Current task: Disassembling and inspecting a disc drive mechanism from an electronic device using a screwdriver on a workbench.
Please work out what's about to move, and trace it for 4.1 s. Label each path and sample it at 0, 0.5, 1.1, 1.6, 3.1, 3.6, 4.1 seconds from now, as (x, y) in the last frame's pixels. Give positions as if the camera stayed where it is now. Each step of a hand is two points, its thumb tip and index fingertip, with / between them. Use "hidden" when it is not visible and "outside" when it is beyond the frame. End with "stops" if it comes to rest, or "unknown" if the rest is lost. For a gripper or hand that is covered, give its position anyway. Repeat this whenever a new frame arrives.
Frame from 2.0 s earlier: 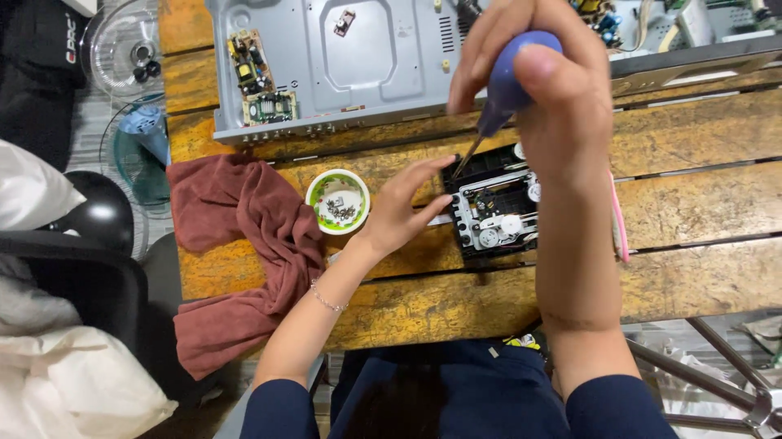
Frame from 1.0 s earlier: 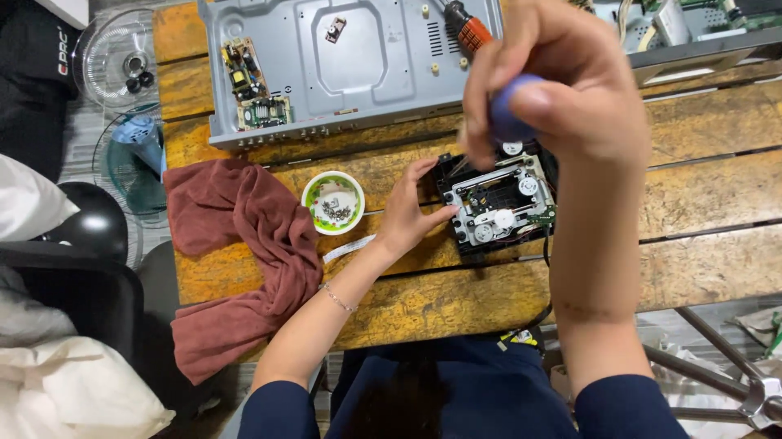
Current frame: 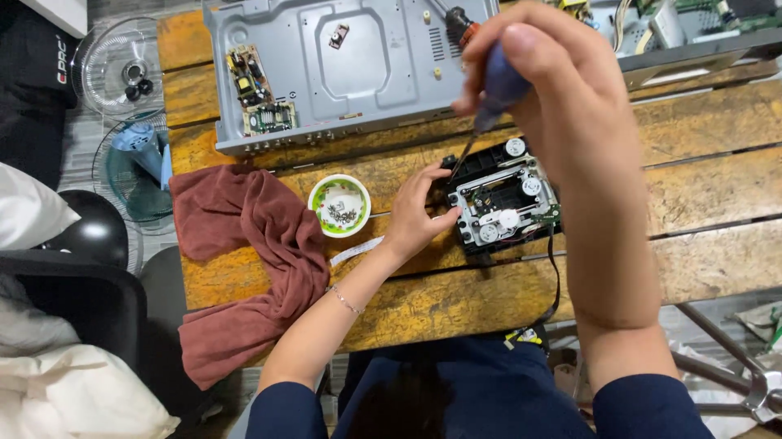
blue-handled screwdriver: (499, 85) (490, 193) (440, 186) (399, 179) (514, 78) (479, 171) (448, 113)
black disc drive mechanism: (503, 199) (533, 219) (665, 188) (621, 196) (691, 160) (668, 150) (718, 150)
left hand: (459, 209)/(449, 175) (451, 213)/(440, 173) (450, 222)/(441, 172) (446, 210)/(428, 180) (448, 213)/(430, 179) (448, 212)/(420, 176) (452, 206)/(424, 177)
right hand: (506, 41)/(475, 66) (524, 228)/(510, 234) (428, 110)/(404, 80) (397, 222)/(383, 207) (454, 88)/(471, 47) (462, 198)/(451, 180) (429, 128)/(424, 96)

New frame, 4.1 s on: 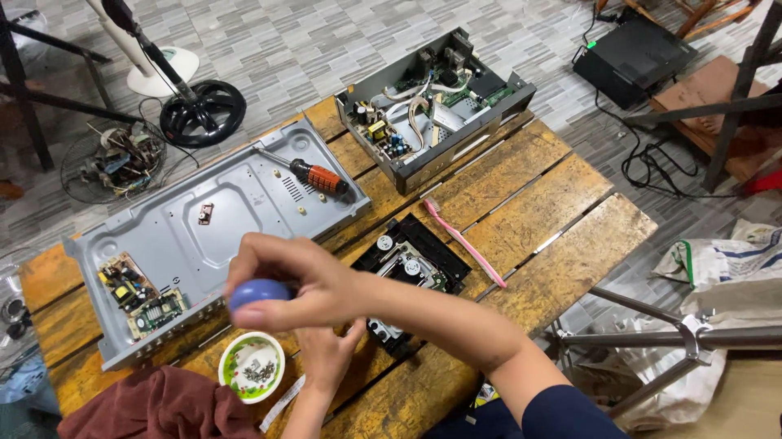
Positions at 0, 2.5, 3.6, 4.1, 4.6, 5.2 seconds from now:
blue-handled screwdriver: (259, 296) (406, 312) (527, 281) (517, 284) (504, 272) (411, 233)
black disc drive mechanism: (407, 278) hidden (445, 320) (445, 320) (445, 320) (353, 311)
right hand: (243, 319)/(235, 292) (358, 333)/(374, 322) (488, 297)/(488, 283) (476, 301)/(480, 290) (459, 291)/(465, 282) (372, 236)/(387, 242)

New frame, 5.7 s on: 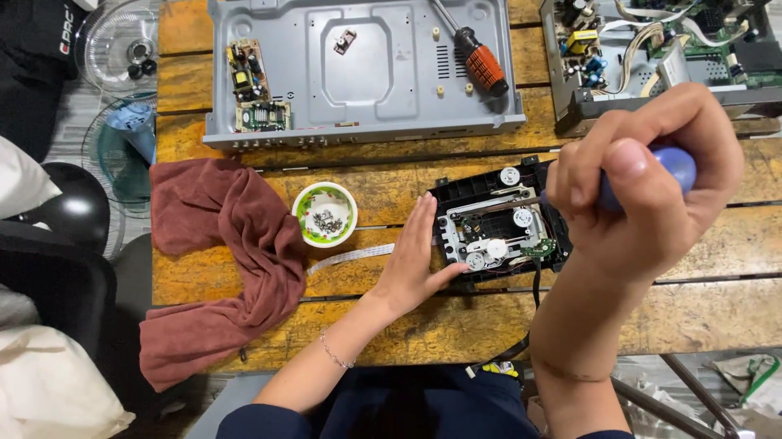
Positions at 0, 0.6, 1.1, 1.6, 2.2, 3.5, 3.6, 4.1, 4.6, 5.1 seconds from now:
blue-handled screwdriver: (648, 177) (670, 217) (732, 249) (737, 223) outside outside outside outside (772, 232) outside
black disc drive mechanism: (499, 228) (497, 227) (507, 230) (529, 230) (544, 211) (544, 223) (546, 223) (552, 222) (578, 219) (645, 222)
left hand: (469, 267)/(436, 200) (456, 269)/(438, 204) (449, 264)/(442, 207) (491, 274)/(496, 246) (494, 255)/(510, 239) (496, 254)/(508, 243) (496, 254)/(508, 243) (496, 251)/(510, 242) (498, 251)/(513, 242) (518, 257)/(526, 240)
right hand: (622, 145)/(630, 156) (624, 209)/(638, 214) (688, 248)/(671, 228) (768, 182)/(737, 186) outside outside/(774, 181) outside/(774, 179) outside (696, 221)/(698, 224) outside

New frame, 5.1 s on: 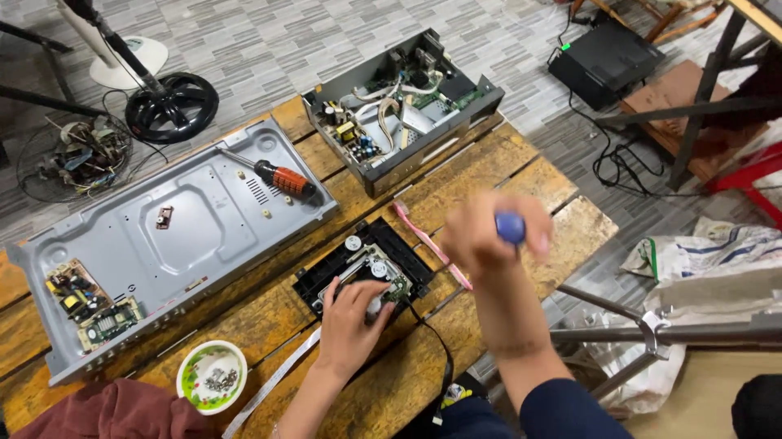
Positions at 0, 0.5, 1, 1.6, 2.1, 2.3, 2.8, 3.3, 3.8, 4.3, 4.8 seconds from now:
blue-handled screwdriver: (508, 228) (509, 232) (524, 215) (487, 227) (507, 241) (496, 248) (504, 222) (493, 213) (510, 240) (481, 244) (456, 230)
left hand: (392, 304)/(390, 288) (435, 278)/(435, 273) (441, 279)/(457, 259) (440, 281)/(440, 275) (432, 276)/(458, 265) (444, 278)/(452, 269) (452, 280)/(446, 273) (435, 279)/(440, 271) (435, 281)/(432, 286) (414, 279)/(409, 285) (423, 281)/(429, 278)
right hand: (540, 257)/(518, 248) (532, 217)/(500, 222) (543, 206)/(533, 237) (485, 229)/(489, 206) (545, 269)/(499, 251) (521, 279)/(476, 245) (500, 230)/(499, 246) (500, 223)/(472, 237) (530, 227)/(501, 226) (479, 286)/(458, 274) (482, 226)/(430, 227)

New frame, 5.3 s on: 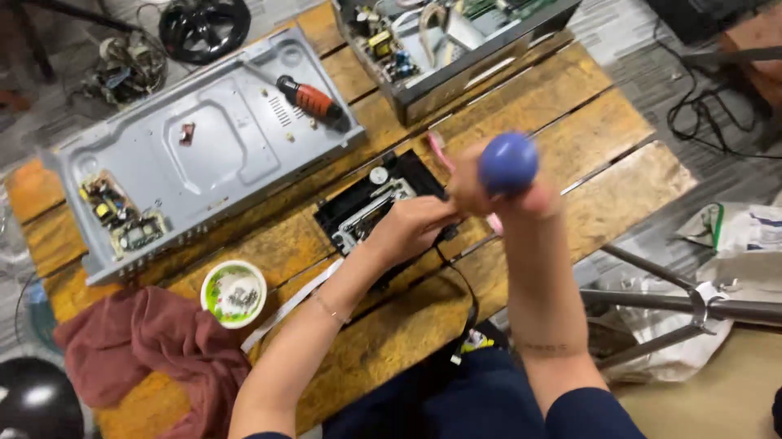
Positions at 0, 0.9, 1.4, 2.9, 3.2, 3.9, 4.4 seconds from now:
blue-handled screwdriver: (506, 166) (502, 117) (523, 129) (533, 131) (525, 126) (547, 147) (519, 167)
left hand: (453, 214)/(466, 211) (465, 226)/(474, 207) (467, 215)/(457, 204) (474, 219)/(452, 212) stops
right hand: (540, 112)/(487, 153) (500, 150)/(473, 136) (488, 185)/(486, 137) (496, 175)/(473, 171) (523, 161)/(468, 164) (582, 180)/(503, 168) (564, 169)/(551, 85)

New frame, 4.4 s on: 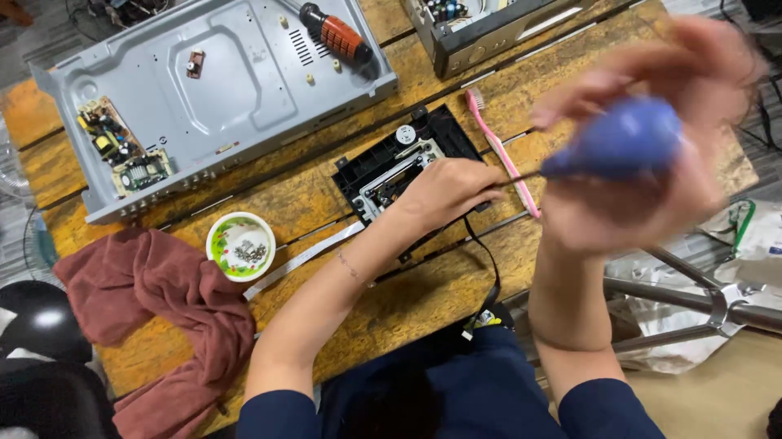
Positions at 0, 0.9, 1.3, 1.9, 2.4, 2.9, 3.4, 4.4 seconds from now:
blue-handled screwdriver: (611, 144) (676, 34) (668, 100) (664, 97) (613, 219) (599, 258) (605, 216) (618, 364)
left hand: (506, 198)/(496, 186) (498, 182)/(491, 184) (497, 196)/(482, 181) (507, 202)/(494, 180) (489, 226)/(502, 200) (481, 242)/(490, 208) (459, 213)/(471, 206) (465, 211)/(472, 203)
right hand: (677, 153)/(684, 36) (605, 8)/outside (558, 111)/(682, 16) (671, 91)/outside (570, 266)/(541, 234) (526, 364)/(565, 227) (626, 190)/(576, 201) (554, 397)/(557, 358)

